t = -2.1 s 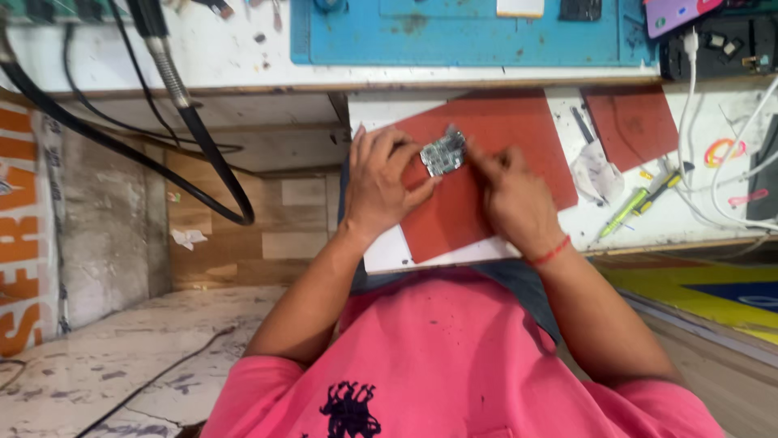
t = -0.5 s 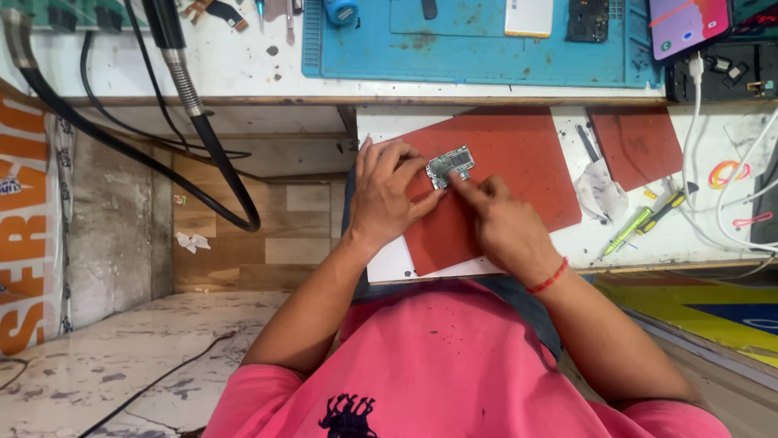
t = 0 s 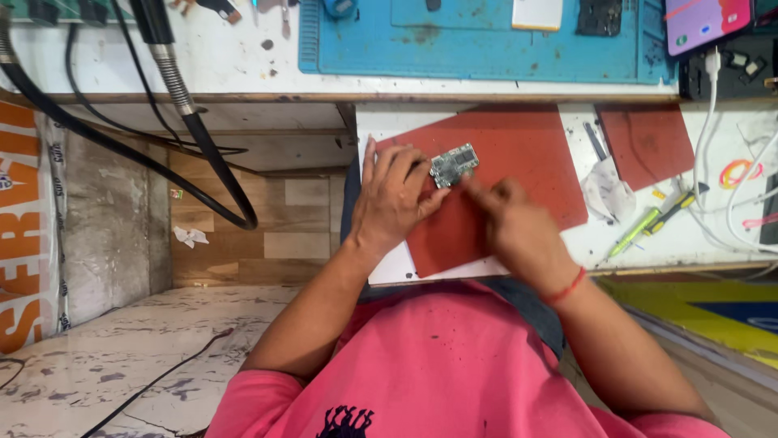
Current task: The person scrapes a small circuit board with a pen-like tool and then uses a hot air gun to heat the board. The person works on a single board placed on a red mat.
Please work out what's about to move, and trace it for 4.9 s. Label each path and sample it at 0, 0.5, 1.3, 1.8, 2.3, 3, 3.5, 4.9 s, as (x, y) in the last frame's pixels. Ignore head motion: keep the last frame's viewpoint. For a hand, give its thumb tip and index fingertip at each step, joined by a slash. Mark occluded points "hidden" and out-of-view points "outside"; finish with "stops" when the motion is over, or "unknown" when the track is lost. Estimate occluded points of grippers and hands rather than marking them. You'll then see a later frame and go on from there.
small pen-like cleaning brush: (461, 175) (467, 170) (471, 166) (471, 152) (470, 148) (461, 154) (458, 164) (442, 183)

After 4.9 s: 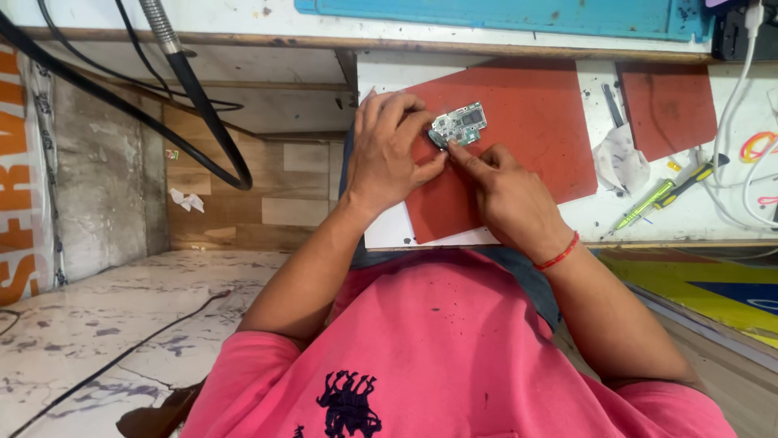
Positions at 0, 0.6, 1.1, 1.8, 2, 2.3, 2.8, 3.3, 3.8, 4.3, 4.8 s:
small pen-like cleaning brush: (445, 145) (473, 106) (464, 115) (458, 130) (452, 143) (468, 132) (471, 110) (477, 106) (478, 135) (456, 144) (474, 116)
right hand: (489, 168)/(459, 135) (494, 158)/(474, 122) (491, 162)/(471, 122) (490, 164)/(468, 125) (491, 168)/(463, 129) (497, 165)/(473, 123) (495, 161)/(473, 125) (499, 168)/(477, 126) (500, 168)/(482, 122) (503, 175)/(473, 132) (500, 168)/(475, 125)

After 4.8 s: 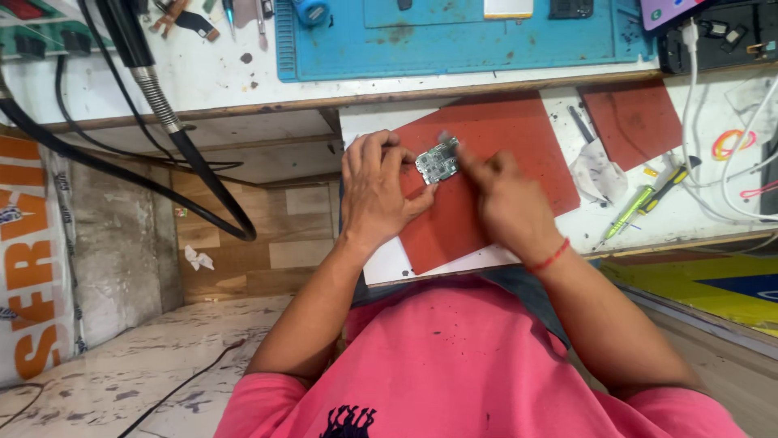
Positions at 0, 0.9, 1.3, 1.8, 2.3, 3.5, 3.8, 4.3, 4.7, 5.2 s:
small pen-like cleaning brush: (452, 146) (446, 163) (462, 133) (461, 132) (458, 134) (438, 171) (454, 140) (445, 150) (445, 144) (454, 134)
right hand: (484, 191)/(455, 154) (477, 193)/(451, 157) (486, 188)/(460, 149) (487, 185)/(461, 150) (482, 188)/(457, 153) (472, 191)/(442, 156) (478, 183)/(461, 152) (474, 175)/(449, 139) (470, 181)/(448, 150) (477, 177)/(458, 142)

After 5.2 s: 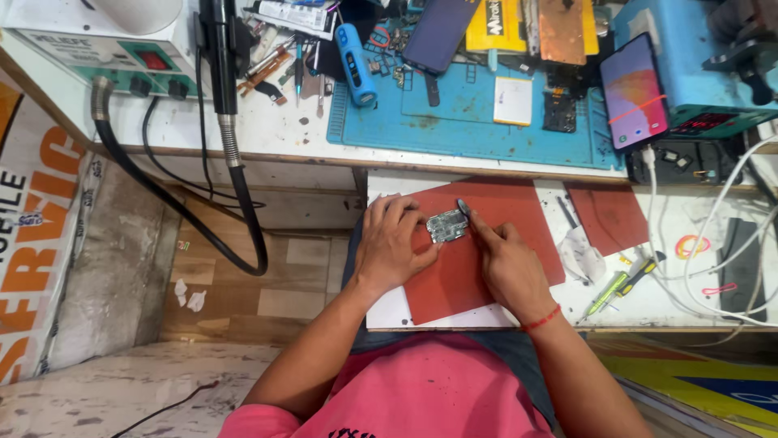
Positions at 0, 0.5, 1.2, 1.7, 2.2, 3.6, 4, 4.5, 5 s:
small pen-like cleaning brush: (467, 212) (460, 223) (447, 233) (447, 237) (452, 239) (469, 211) (453, 217) (461, 219) (463, 208)

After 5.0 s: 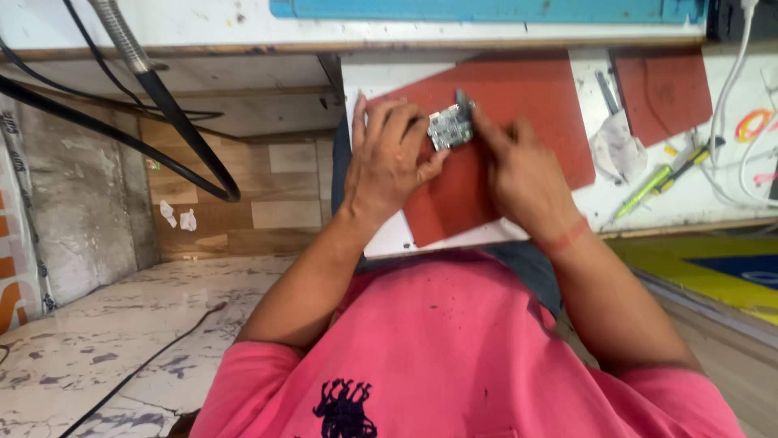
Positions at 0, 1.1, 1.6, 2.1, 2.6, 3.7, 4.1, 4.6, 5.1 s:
small circuit board: (450, 127) (456, 133) (452, 119) (450, 140) (447, 144) (445, 131) stops
small pen-like cleaning brush: (466, 105) (448, 147) (452, 134) (440, 149) (445, 151) (467, 106) (446, 145) (454, 147) (457, 126)
left hand: (441, 160)/(425, 127) (441, 161)/(422, 127) (437, 158)/(417, 109) (435, 167)/(415, 135) (434, 171)/(413, 138) (434, 161)/(415, 129) (434, 161)/(415, 128) (436, 163)/(420, 125) (436, 164)/(421, 122)
right hand: (496, 166)/(469, 118) (485, 174)/(457, 136) (489, 170)/(456, 129) (482, 177)/(450, 135) (480, 182)/(456, 144) (489, 167)/(464, 126) (487, 167)/(458, 132) (486, 168)/(460, 133) (492, 172)/(464, 133)

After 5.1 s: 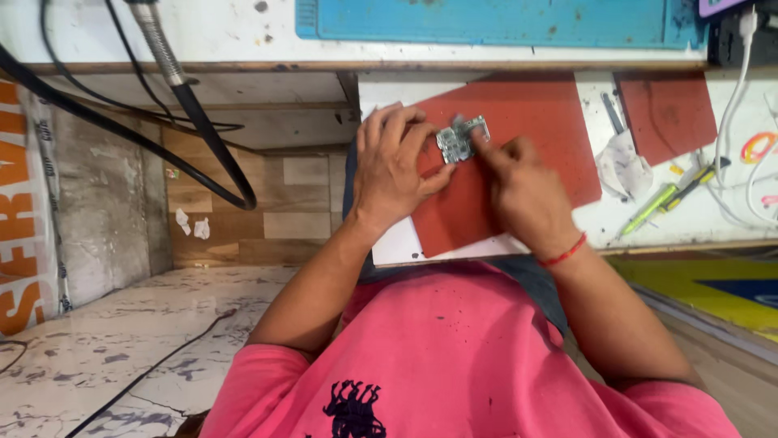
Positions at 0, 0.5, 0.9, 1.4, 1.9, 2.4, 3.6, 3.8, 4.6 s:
small pen-like cleaning brush: (468, 131) (472, 142) (480, 108) (461, 150) (459, 147) (458, 155) (465, 156) (477, 146) (454, 152)

